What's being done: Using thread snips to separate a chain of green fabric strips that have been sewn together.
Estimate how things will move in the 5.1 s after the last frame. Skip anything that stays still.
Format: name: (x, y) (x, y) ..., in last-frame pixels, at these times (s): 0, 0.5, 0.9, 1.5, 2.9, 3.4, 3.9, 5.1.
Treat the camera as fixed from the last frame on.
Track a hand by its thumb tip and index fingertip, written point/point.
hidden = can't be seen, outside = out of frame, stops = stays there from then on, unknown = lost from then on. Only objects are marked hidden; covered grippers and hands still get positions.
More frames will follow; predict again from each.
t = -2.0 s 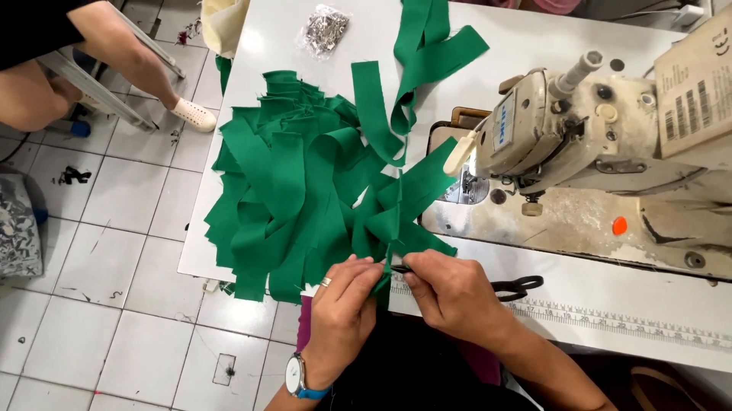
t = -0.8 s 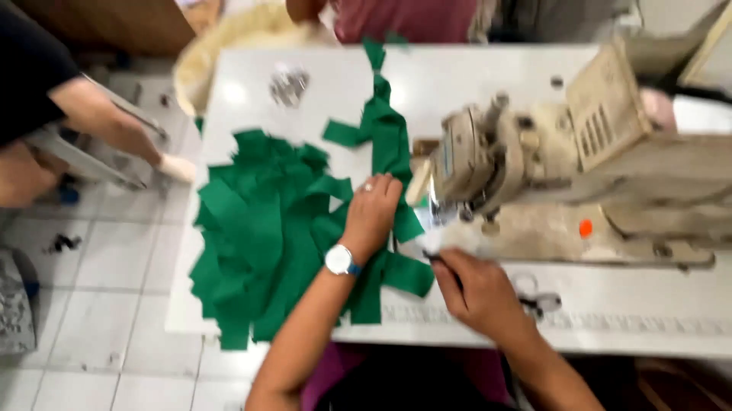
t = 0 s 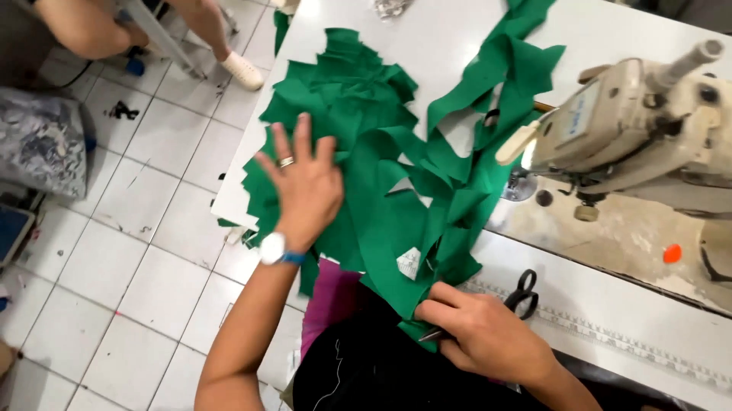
black scissors: (506, 306) (517, 306) (522, 303) (522, 311) (550, 305) (548, 295) (552, 294) (547, 315)
chain of sewn green strips: (463, 177) (479, 166) (470, 176) (461, 166) (476, 158) (480, 167) (493, 164) (484, 140)
bunch of green fabric strips: hidden hidden hidden (397, 302) (436, 285) (432, 299) (441, 291) (439, 279)
left hand: (329, 170)/(331, 148) (418, 223)/(413, 220) (418, 281)/(413, 263) (405, 298)/(416, 268) (426, 285)/(436, 291) (419, 300)/(419, 304) (441, 280)/(434, 279) (425, 276)/(437, 280)
right hand: (444, 330)/(423, 321) (451, 320)/(416, 274) (436, 307)/(424, 255) (428, 290)/(426, 282) (461, 279)/(459, 279) (453, 273)/(459, 267) (457, 283)/(463, 277) (463, 291)/(466, 283)

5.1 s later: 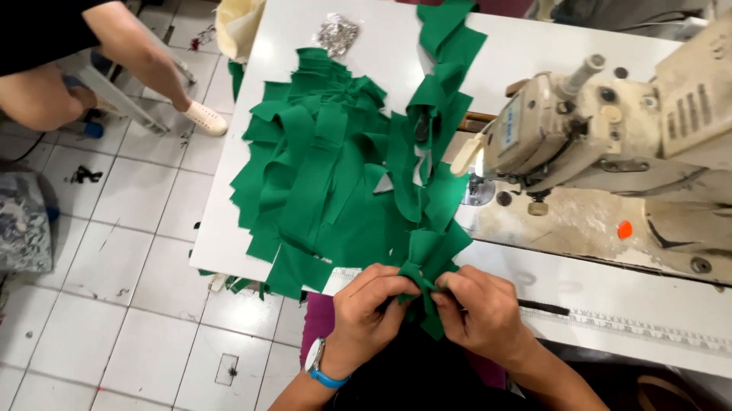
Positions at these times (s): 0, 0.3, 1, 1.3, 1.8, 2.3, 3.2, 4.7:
black scissors: (517, 303) (508, 300) (523, 295) (490, 280) (495, 304) (495, 289) (503, 296) (533, 279)
chain of sewn green strips: (432, 154) (427, 155) (434, 150) (427, 155) (428, 162) (428, 179) (422, 177) (427, 182)
bunch of green fabric strips: (416, 288) (405, 287) (406, 283) (397, 314) (323, 175) stops
bunch of green fabric strips: hidden hidden hidden hidden hidden hidden (391, 316) (408, 316)
left hand: (404, 288)/(413, 289) (397, 280)/(403, 280) (395, 276)/(399, 279) (387, 314)/(391, 316) (335, 150)/(323, 97) (415, 303)/(404, 265) (402, 304)/(410, 272) (388, 321)/(406, 324)
right hand: (439, 295)/(442, 287) (427, 282)/(430, 278) (441, 271)/(438, 268) (414, 297)/(400, 287) (420, 313)/(403, 307) (417, 288)/(404, 280) (413, 297)/(420, 292) (439, 265)/(450, 261)

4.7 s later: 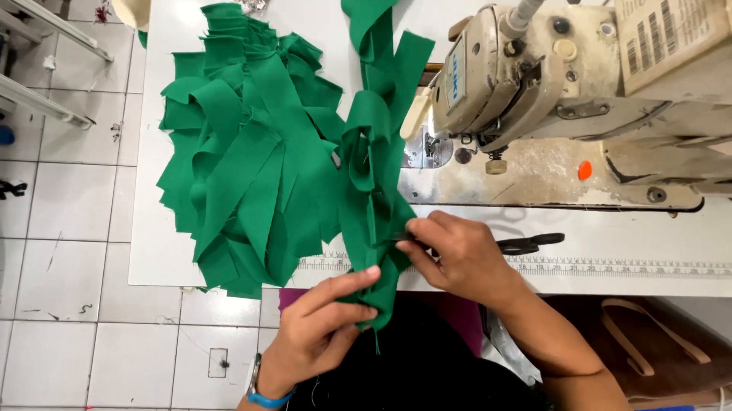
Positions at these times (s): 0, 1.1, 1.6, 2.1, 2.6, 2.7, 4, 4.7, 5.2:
black scissors: (499, 244) (498, 264) (470, 261) (468, 273) (488, 271) (486, 270) (487, 268) (498, 267) (469, 258)
chain of sewn green strips: (375, 154) (374, 158) (384, 147) (386, 144) (362, 161) (360, 162) (377, 146) (374, 143) (369, 141)
bunch of green fabric strips: (375, 303) (367, 283) (280, 298) (239, 166) stops
bunch of green fabric strips: hidden hidden hidden hidden (367, 330) (355, 314) (355, 298) (364, 313) (357, 310)
left hand: (352, 314)/(371, 315) (370, 280)/(364, 283) (258, 289)/(233, 287) (386, 249)/(356, 274) (345, 283)/(364, 271) (342, 280)/(362, 259) (369, 304)/(374, 279) (368, 317)/(365, 303) (370, 301)/(368, 302)
right hand: (401, 243)/(413, 237) (414, 278)/(406, 264) (389, 290)/(378, 284) (398, 284)/(376, 284) (414, 278)/(410, 277) (410, 279)/(405, 274) (404, 269)/(403, 264) (412, 260)/(411, 253) (384, 278)/(386, 268)

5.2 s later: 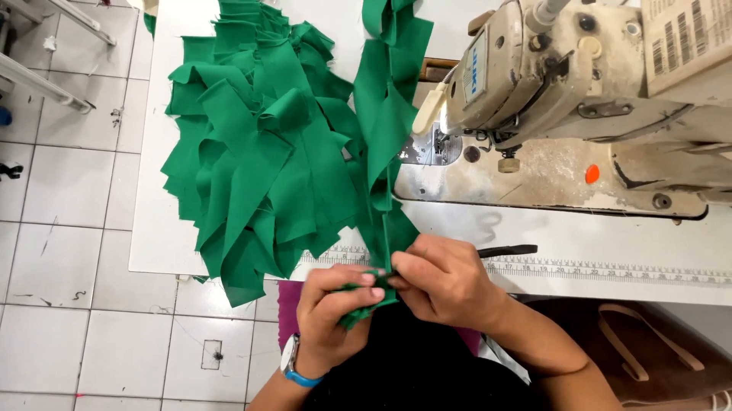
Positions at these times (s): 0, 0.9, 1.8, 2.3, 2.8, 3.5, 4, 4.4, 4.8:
black scissors: (480, 253) (491, 271) (487, 267) (474, 263) (484, 258) (480, 271) (486, 292) (486, 285) (466, 292)
chain of sewn green strips: (383, 131) (386, 141) (365, 150) (382, 145) (394, 130) (399, 132) (388, 139) (373, 149) (354, 157)
bunch of green fabric strips: (366, 301) (370, 308) (321, 331) (344, 307) (373, 294) (286, 158) (261, 179) stops
bunch of green fabric strips: hidden hidden hidden hidden hidden hidden hidden (336, 315) (294, 320)
left hand: (377, 294)/(376, 294) (367, 300)/(388, 303) (310, 335)/(315, 320) (346, 291)/(338, 250) (376, 305)/(394, 296) (290, 122)/(269, 50) (358, 290)/(373, 292) (346, 328)/(343, 274) (300, 337)/(279, 307)
right hand: (394, 270)/(396, 261) (395, 279)/(401, 269) (397, 266)/(391, 254) (381, 269)/(377, 258) (403, 276)/(372, 238) (402, 298)/(389, 275) (422, 334)/(382, 306) (411, 293)/(391, 289) (387, 299)/(378, 291)

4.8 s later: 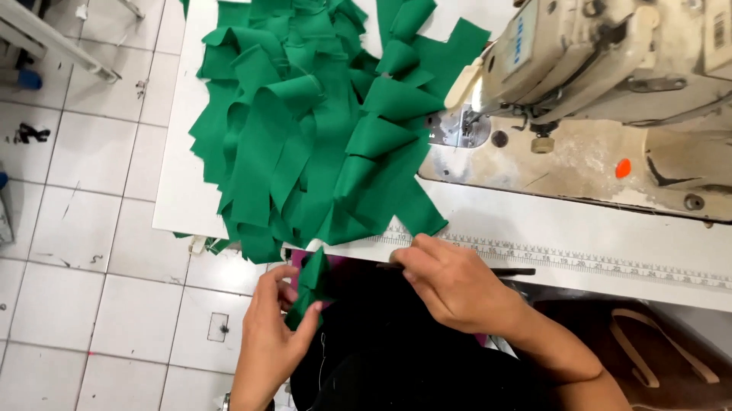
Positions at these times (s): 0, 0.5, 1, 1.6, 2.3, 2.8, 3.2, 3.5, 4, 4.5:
black scissors: (489, 271) (469, 284) (495, 268) (516, 253) (507, 247) (504, 241) (511, 240) (503, 243) (513, 243) (525, 242)
chain of sewn green strips: (383, 131) (390, 139) (402, 129) (411, 113) (420, 115) (411, 117) (423, 104) (420, 115) stops
bunch of green fabric strips: (311, 288) (351, 309) (350, 280) (377, 276) (392, 261) (369, 282) (392, 272) (380, 291) (384, 279) (384, 284)
left hand: (317, 304)/(297, 274) (368, 309)/(353, 265) (348, 283)/(365, 277) (369, 278)/(379, 275) (382, 244)/(409, 218) (351, 269)/(385, 262) (393, 263)/(407, 262) (391, 279)/(399, 276) (383, 271)/(381, 217) (382, 277)/(398, 266)
right hand: (408, 271)/(398, 264) (375, 302)/(380, 289) (398, 262)/(408, 254) (422, 242)/(420, 233) (411, 249)/(417, 245) (412, 240)/(422, 240) (422, 249)/(432, 252) (428, 256)/(419, 255) (415, 253)/(417, 240) (427, 241)/(433, 236)

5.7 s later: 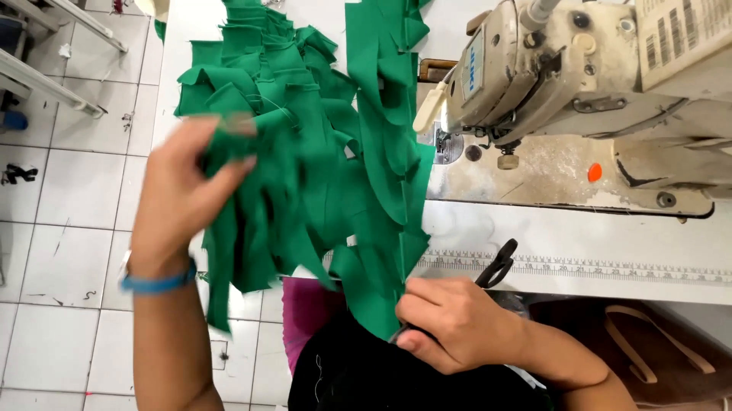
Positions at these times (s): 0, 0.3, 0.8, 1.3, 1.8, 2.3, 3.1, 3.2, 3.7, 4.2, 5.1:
black scissors: (480, 283) (484, 284) (482, 282) (487, 263) (492, 263) (493, 263) (494, 256) (499, 255) (485, 258) (495, 259) (496, 262)
chain of sewn green strips: (389, 160) (391, 147) (390, 157) (388, 143) (387, 138) (396, 137) (393, 131) (391, 131) (384, 133) (376, 138) (386, 146)
bunch of green fabric strips: hidden hidden hidden (381, 285) (369, 268) (388, 273) (379, 276) (367, 279) (368, 283) (357, 301) (371, 279)
left hand: (250, 160)/(253, 131) (382, 253)/(366, 272) (370, 295)/(377, 284) (379, 287)/(372, 287) (365, 259)/(365, 252) (399, 288)/(405, 261) (369, 290)/(399, 280) (361, 287)/(386, 278) (385, 287)/(356, 227) (369, 292)/(381, 289) (353, 288)/(382, 256)
right hand: (404, 338)/(414, 325) (405, 325)/(387, 293) (410, 306)/(389, 290) (399, 267)/(401, 267) (399, 282)/(414, 280) (409, 284)/(410, 282) (406, 254)/(404, 251) (418, 251)/(414, 249) (397, 264)/(397, 257) (414, 256)/(404, 247) (416, 263)/(409, 263)

